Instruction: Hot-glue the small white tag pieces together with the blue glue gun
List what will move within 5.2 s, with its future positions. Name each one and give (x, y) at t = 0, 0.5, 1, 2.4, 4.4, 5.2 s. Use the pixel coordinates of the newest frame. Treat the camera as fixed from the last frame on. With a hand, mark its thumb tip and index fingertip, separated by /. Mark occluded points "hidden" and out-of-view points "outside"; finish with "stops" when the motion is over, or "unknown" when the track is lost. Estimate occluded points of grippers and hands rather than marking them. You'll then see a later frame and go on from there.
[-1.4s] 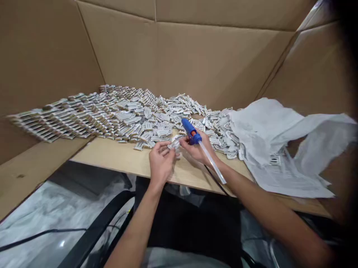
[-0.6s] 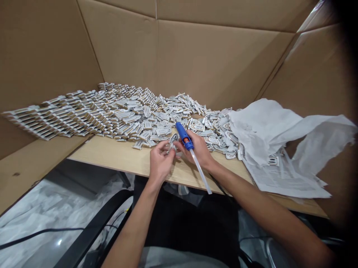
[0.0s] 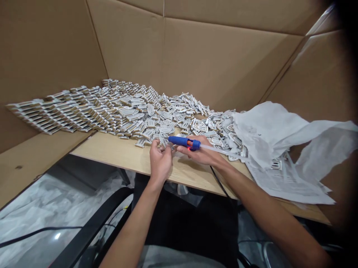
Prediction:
blue hot glue gun: (185, 143) (185, 142) (184, 145) (191, 138) (196, 131) (202, 127)
small white slotted tag piece: (169, 148) (169, 149) (169, 148) (172, 150) (174, 143) (148, 121)
left hand: (173, 143)/(165, 141) (174, 143)/(166, 142) (174, 142)/(165, 142) (171, 142)/(166, 148) (179, 146)/(168, 138) (155, 123)/(150, 115)
right hand: (177, 149)/(183, 151) (177, 147)/(183, 151) (176, 150)/(184, 152) (184, 140)/(195, 152) (182, 138)/(189, 141) (189, 129)/(189, 132)

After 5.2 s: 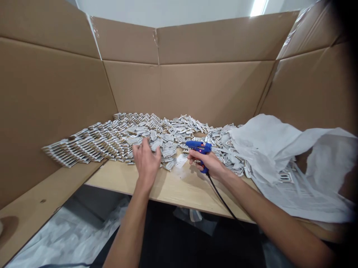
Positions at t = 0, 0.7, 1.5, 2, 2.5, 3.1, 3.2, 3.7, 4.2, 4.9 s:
blue hot glue gun: (200, 147) (201, 149) (197, 150) (196, 150) (195, 151) (192, 153) (192, 153) (195, 150) (200, 148) (190, 155)
small white slotted tag piece: hidden hidden hidden hidden (188, 161) (188, 171) (189, 170) (188, 168) (187, 164) (181, 165)
left hand: (159, 148)/(154, 141) (176, 173)/(174, 171) (174, 167)/(175, 167) (174, 164)/(172, 164) (176, 163)/(172, 161) (177, 163)/(173, 162) (176, 162)/(171, 162) (184, 165)/(177, 161) (191, 168)/(190, 164) (181, 161)/(184, 163)
right hand: (188, 151)/(189, 153) (200, 158)/(203, 155) (199, 158)/(198, 153) unknown

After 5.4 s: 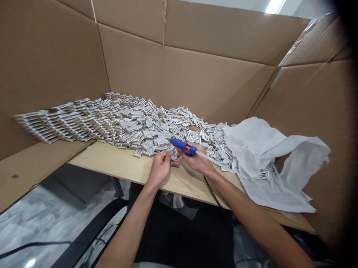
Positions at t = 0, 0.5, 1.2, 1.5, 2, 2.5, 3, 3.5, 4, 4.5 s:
blue hot glue gun: (184, 147) (179, 150) (181, 152) (181, 152) (181, 152) (178, 154) (190, 144) (184, 150) (184, 150) (180, 156)
small white slotted tag piece: (174, 154) (171, 156) (166, 155) (166, 156) (167, 156) (164, 154) (169, 154) (167, 157) stops
left hand: (175, 150)/(177, 155) (180, 155)/(179, 157) (172, 152)/(166, 150) (171, 152)/(165, 150) (171, 151)/(165, 150) (168, 151)/(163, 149) (167, 150)/(165, 154) (165, 151)/(165, 155) (165, 152)/(165, 156) (164, 152)/(163, 157)
right hand: (179, 151)/(184, 156) (177, 153)/(176, 150) (174, 157)/(183, 159) (174, 157)/(182, 160) (174, 158)/(180, 160) (173, 158)/(181, 159) (183, 147)/(188, 154) (178, 153)/(188, 162) (177, 154)/(184, 160) (173, 162)/(183, 163)

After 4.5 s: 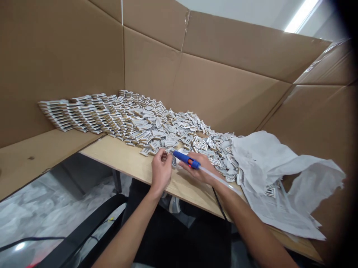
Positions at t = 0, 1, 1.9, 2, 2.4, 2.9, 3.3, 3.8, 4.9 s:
blue hot glue gun: (187, 160) (205, 144) (201, 153) (204, 147) (207, 143) (195, 149) (201, 147) (207, 142) (197, 148)
small white slotted tag piece: hidden hidden hidden (202, 162) (193, 154) (181, 157) (182, 161) (180, 157) (182, 156)
left hand: (171, 154)/(170, 158) (166, 129)/(161, 128) (175, 167)/(177, 167) (176, 167)/(177, 164) (177, 164)/(178, 165) (185, 158)/(183, 162) (187, 161)/(184, 165) (184, 159)/(183, 158) (187, 160)/(179, 155)
right hand: (179, 164)/(189, 167) (198, 144)/(201, 152) (201, 167)/(203, 162) (200, 160)/(203, 156) (196, 153)/(199, 150) (186, 159)/(192, 156) (190, 151)/(189, 151) (196, 150)/(197, 150) (187, 156)/(191, 153)

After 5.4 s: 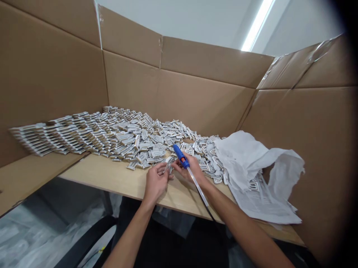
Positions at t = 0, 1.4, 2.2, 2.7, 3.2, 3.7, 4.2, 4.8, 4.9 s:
blue hot glue gun: (181, 156) (177, 160) (177, 160) (174, 167) (177, 164) (181, 160) (179, 161) (176, 166) (176, 166)
small white slotted tag piece: (168, 166) (163, 165) (163, 166) (161, 166) (166, 168) (163, 169) stops
left hand: (174, 166)/(169, 164) (166, 162)/(157, 163) (166, 162)/(158, 164) (166, 164)/(159, 164) (164, 162)/(163, 166) (163, 162)/(160, 169) stops
right hand: (173, 165)/(177, 162) (172, 164)/(172, 171) (172, 165)/(182, 178) (170, 173)/(174, 172) unknown

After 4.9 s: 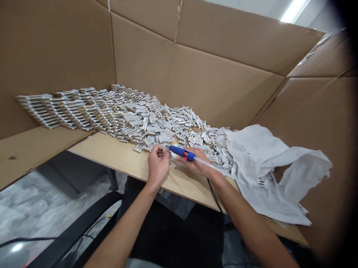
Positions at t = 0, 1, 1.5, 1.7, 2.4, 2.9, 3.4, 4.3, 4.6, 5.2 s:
blue hot glue gun: (183, 153) (196, 141) (201, 138) (203, 137) (199, 139) (198, 139) (197, 139) (188, 144) (190, 143) (187, 148)
small white slotted tag piece: (169, 155) (175, 149) (177, 146) (169, 142) hidden hidden hidden hidden hidden hidden
small white slotted tag piece: hidden hidden hidden hidden hidden hidden hidden (179, 149) (178, 147) (174, 155)
left hand: (169, 150)/(166, 153) (178, 151)/(173, 150) (177, 150)/(175, 154) (171, 145)/(171, 148) (163, 134)/(164, 135) (174, 158)/(170, 156) (173, 158)/(171, 157) (173, 160)/(172, 158) (172, 159)/(172, 158) (178, 149)/(175, 152)
right hand: (177, 159)/(184, 161) (184, 146)/(190, 150) (188, 143)/(194, 146) (190, 142)/(196, 144) (189, 144)/(193, 148) (196, 146)/(199, 142) (199, 146)/(199, 143) (181, 150)/(186, 150) (181, 149)/(185, 152) (175, 153)/(180, 155)

